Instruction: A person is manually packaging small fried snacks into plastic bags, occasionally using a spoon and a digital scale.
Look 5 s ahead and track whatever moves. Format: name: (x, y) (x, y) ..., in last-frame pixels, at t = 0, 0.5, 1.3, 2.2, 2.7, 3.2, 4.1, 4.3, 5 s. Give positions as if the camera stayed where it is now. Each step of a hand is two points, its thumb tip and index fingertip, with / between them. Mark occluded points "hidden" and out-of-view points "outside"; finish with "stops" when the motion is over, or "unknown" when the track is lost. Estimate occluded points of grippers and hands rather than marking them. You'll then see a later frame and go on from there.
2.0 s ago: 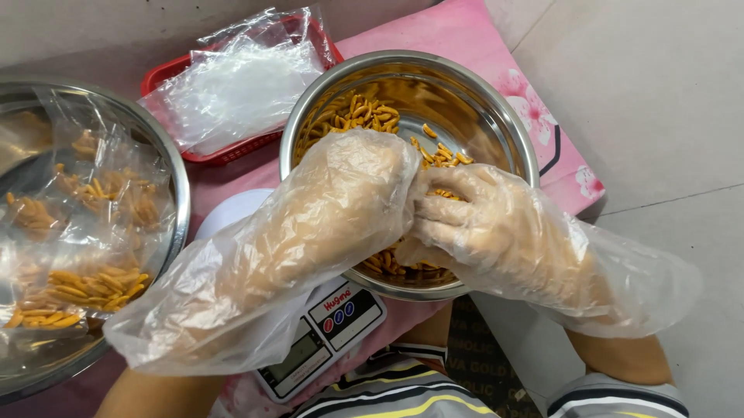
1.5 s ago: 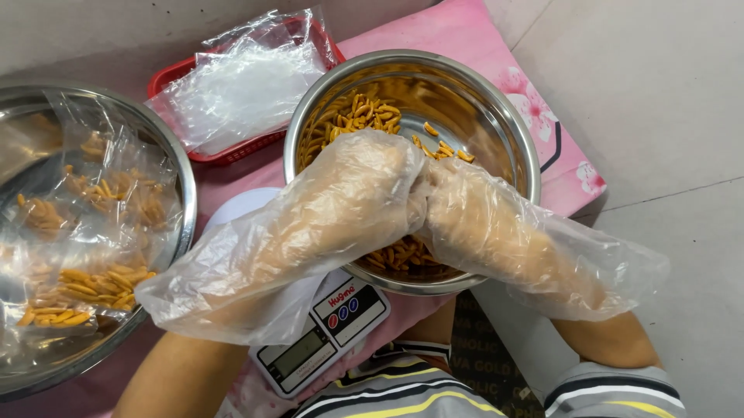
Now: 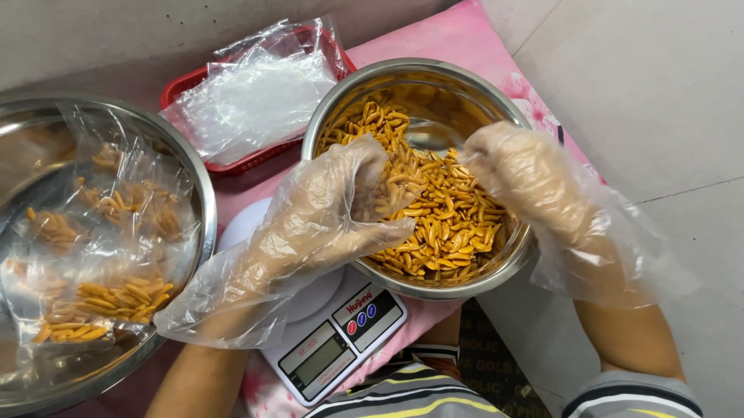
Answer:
metal spoon: (452, 175) (452, 171) (449, 174) (432, 147) (437, 162) (432, 171) (427, 176) stops
clear plastic snack bag: (384, 192) (389, 191) (392, 172) (400, 175) (376, 145) (385, 155) (409, 130) (391, 137) (401, 140)
left hand: (416, 225)/(359, 194) (422, 223)/(364, 193) (419, 205)/(368, 177) (426, 188)/(430, 136) (393, 171)/(406, 128) (383, 154)/(412, 146) (393, 153)/(393, 108) (394, 169)/(402, 160) (389, 166)/(392, 161)
right hand: (465, 163)/(465, 159) (460, 174)/(477, 181) (484, 180)/(478, 184) (467, 150)/(475, 137) (462, 166)/(458, 160) (444, 177)/(444, 181) (425, 127)/(421, 125) (420, 135)/(419, 136) (421, 134)/(416, 140)

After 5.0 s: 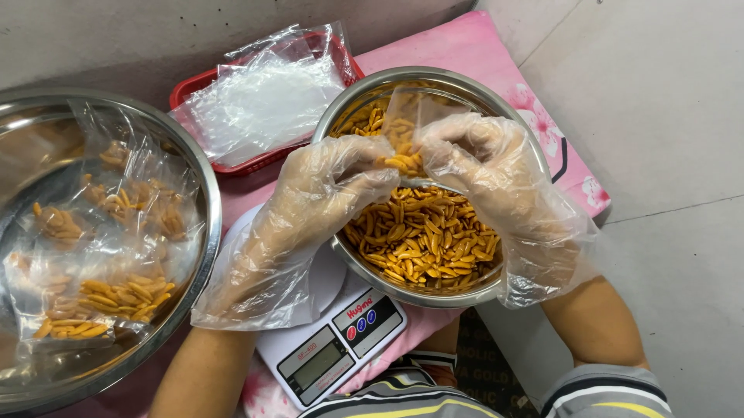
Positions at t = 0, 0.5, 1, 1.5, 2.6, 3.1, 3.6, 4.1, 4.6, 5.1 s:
clear plastic snack bag: (405, 149) (415, 151) (400, 174) (371, 237) (100, 194) (10, 221) outside (75, 298) hidden hidden
filled clear plastic snack bag: (126, 296) (126, 296) (126, 296) (126, 296) (119, 301) (159, 293) (144, 299) (127, 311) hidden hidden
left hand: (393, 174)/(395, 169) (385, 164)/(381, 189) (400, 174)/(398, 175) (362, 221)/(352, 240) (69, 315)/outside (117, 327)/(92, 314) (72, 350)/(70, 341) (80, 339)/outside (112, 275)/(49, 232) (242, 189)/(198, 137)
right hand: (424, 143)/(420, 149) (437, 140)/(438, 149) (410, 176)/(399, 170) (388, 199)/(374, 173) (122, 129)/(124, 124) (16, 188)/(21, 183) outside (24, 228)/(31, 245) (264, 90)/(266, 73) (270, 107)/(286, 82)

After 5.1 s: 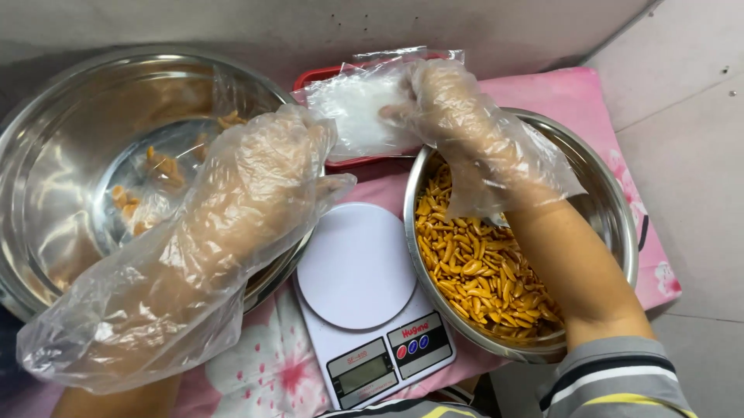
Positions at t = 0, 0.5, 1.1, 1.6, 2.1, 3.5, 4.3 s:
clear plastic snack bag: hidden (387, 93) (382, 78) (436, 59) (510, 187) (553, 240) (559, 241)
left hand: (344, 182)/(319, 123) (374, 183)/(344, 111) (387, 168)/(350, 129) (397, 173)/(370, 128) (518, 195)/(510, 114) (559, 228)/(584, 210) (552, 211)/(532, 225)
right hand: (385, 111)/(404, 90) (372, 125)/(391, 68) (396, 57)/(400, 63) (490, 34)/(512, 80) (541, 162)/(546, 172) (537, 217)/(590, 256) (573, 248)/(590, 225)

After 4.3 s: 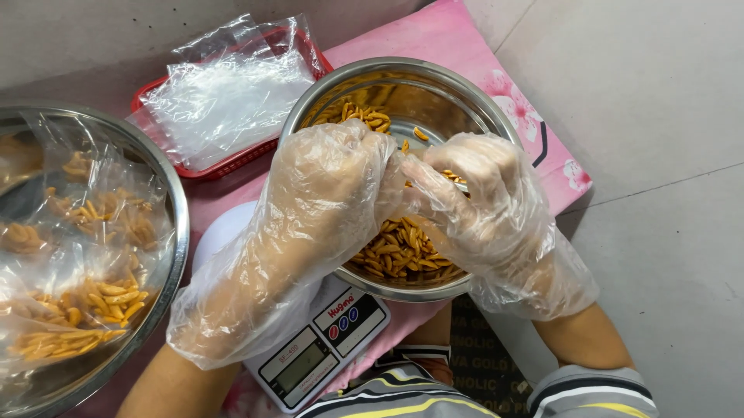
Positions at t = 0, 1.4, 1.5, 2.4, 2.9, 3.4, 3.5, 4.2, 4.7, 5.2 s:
metal spoon: (458, 186) hidden hidden hidden (414, 161) (461, 129) (467, 123) (408, 120) (398, 147) (443, 105)
clear plastic snack bag: (398, 186) (399, 195) (396, 188) (368, 163) (365, 163) (368, 158) (369, 160) (365, 171) (358, 167) (352, 160)
left hand: (387, 157)/(370, 178) (413, 179)/(403, 130) (415, 190)/(389, 120) (379, 185)/(345, 114) (380, 186)/(346, 113) (383, 189)/(346, 105) (385, 190)/(348, 106) (384, 188)/(362, 114) (378, 177)/(346, 109) (373, 176)/(340, 108)
right hand: (415, 187)/(408, 160) (428, 171)/(391, 169) (429, 180)/(387, 169) (477, 139)/(478, 138) (435, 146)/(451, 163) (499, 111)/(503, 128) (508, 104)/(527, 131) (442, 121)/(471, 130) (436, 143)/(445, 139) (483, 94)/(498, 115)

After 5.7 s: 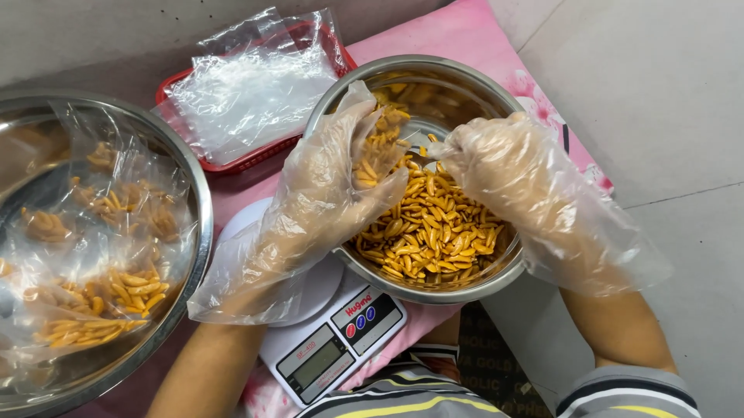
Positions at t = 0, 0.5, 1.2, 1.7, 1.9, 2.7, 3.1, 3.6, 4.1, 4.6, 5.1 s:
metal spoon: (430, 151) (487, 122) (448, 114) (448, 116) (452, 118) (476, 123) (428, 171) (445, 184) stops
clear plastic snack bag: (379, 157) (387, 162) (388, 166) (386, 167) (387, 169) (388, 168) (388, 172) (383, 181) (403, 160) (391, 183) (387, 188)
left hand: (399, 174)/(367, 103) (407, 183)/(372, 104) (409, 188)/(377, 104) (409, 186)/(374, 103) (410, 188)/(373, 105) (406, 189)/(380, 113) (407, 192)/(383, 113) (407, 201)/(391, 121) (391, 173)/(394, 152) (368, 158)/(370, 173) (371, 159)/(370, 167)
right hand: (448, 152)/(466, 154) (533, 101)/(544, 112) (501, 108)/(518, 136) (520, 108)/(515, 132) (527, 107)/(525, 128) (509, 104)/(518, 130) (444, 162)/(448, 159) (404, 183)/(402, 168) (435, 135)/(435, 144) (411, 209)/(385, 172) (396, 213)/(392, 197)

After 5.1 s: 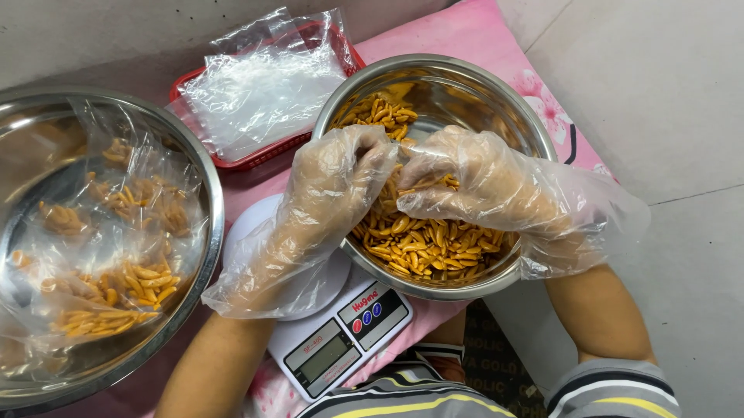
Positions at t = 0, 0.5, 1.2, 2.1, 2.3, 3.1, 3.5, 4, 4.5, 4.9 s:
clear plastic snack bag: (398, 180) (397, 181) (400, 162) (410, 153) (399, 140) (398, 144) (393, 147) (398, 165) stops
left hand: (382, 150)/(381, 159) (419, 201)/(405, 145) (406, 185)/(395, 148) (402, 172)/(407, 164) (400, 165)/(399, 170) (398, 164)/(399, 154) (391, 168)/(407, 147) (400, 176)/(394, 187) (395, 166)/(392, 169) (395, 171)/(391, 194)
right hand: (406, 205)/(402, 189) (419, 187)/(400, 166) (463, 152)/(468, 139) (436, 124)/(441, 96) (421, 143)/(422, 109) (413, 165)/(413, 150) (415, 161)/(416, 150) (430, 149)/(437, 122) (435, 148)/(444, 147) (443, 144)/(439, 148)

